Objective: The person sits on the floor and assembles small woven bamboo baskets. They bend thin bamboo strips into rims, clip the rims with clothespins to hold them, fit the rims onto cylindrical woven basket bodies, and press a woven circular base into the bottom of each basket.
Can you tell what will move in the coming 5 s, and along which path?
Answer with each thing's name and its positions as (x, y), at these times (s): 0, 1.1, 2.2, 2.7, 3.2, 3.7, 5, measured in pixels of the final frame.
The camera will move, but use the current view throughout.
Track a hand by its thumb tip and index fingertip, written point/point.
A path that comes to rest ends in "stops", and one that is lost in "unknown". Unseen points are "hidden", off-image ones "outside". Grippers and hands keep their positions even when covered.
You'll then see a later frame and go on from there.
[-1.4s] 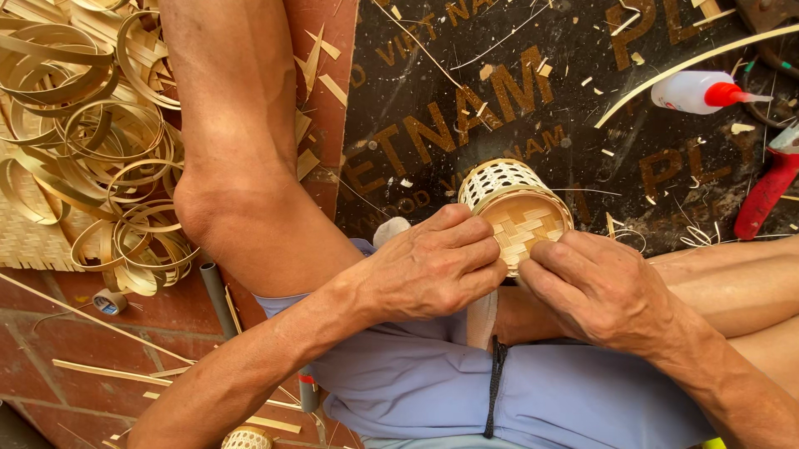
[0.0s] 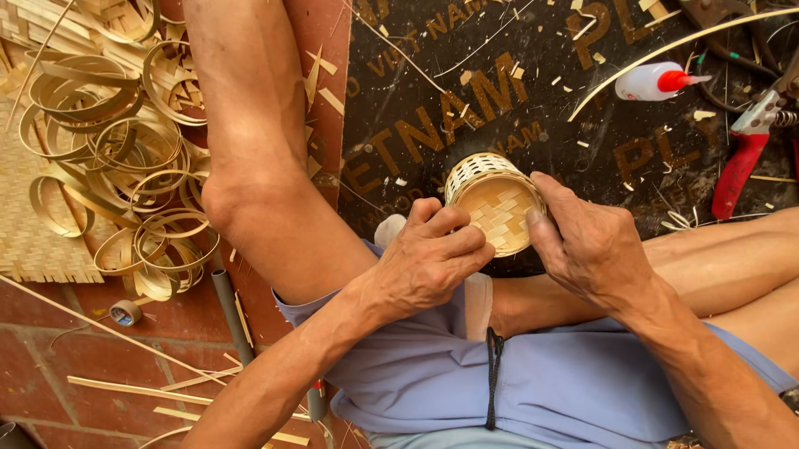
small woven bamboo basket: (492, 203) (483, 204) (486, 205) (490, 200) (492, 199) (495, 200) (508, 261)
left hand: (473, 266)/(490, 252) (450, 261)/(472, 244) (443, 220)/(443, 184) (467, 267)/(477, 247) (465, 267)/(467, 249) (475, 260)/(486, 243) (478, 384)/(452, 345)
right hand: (532, 219)/(539, 180) (499, 209)/(503, 185) (502, 271)/(497, 254) (505, 262)/(497, 246) (529, 264)/(518, 250) (524, 266)/(507, 241) (705, 439)/(674, 381)

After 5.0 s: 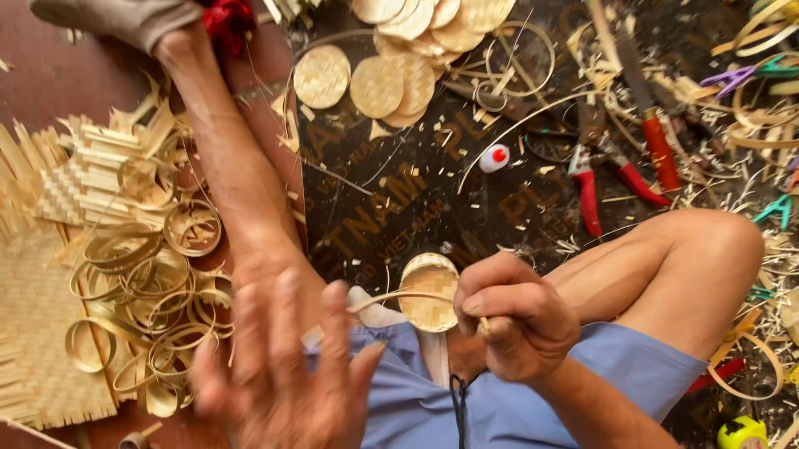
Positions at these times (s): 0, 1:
short curved bamboo rim strip: (409, 294) (344, 254)
red-handled pruning shears: (599, 165) (601, 148)
left hand: (382, 345)/(341, 301) (387, 308)/(384, 299)
right hand: (497, 323)/(483, 300) (577, 157)/(621, 122)

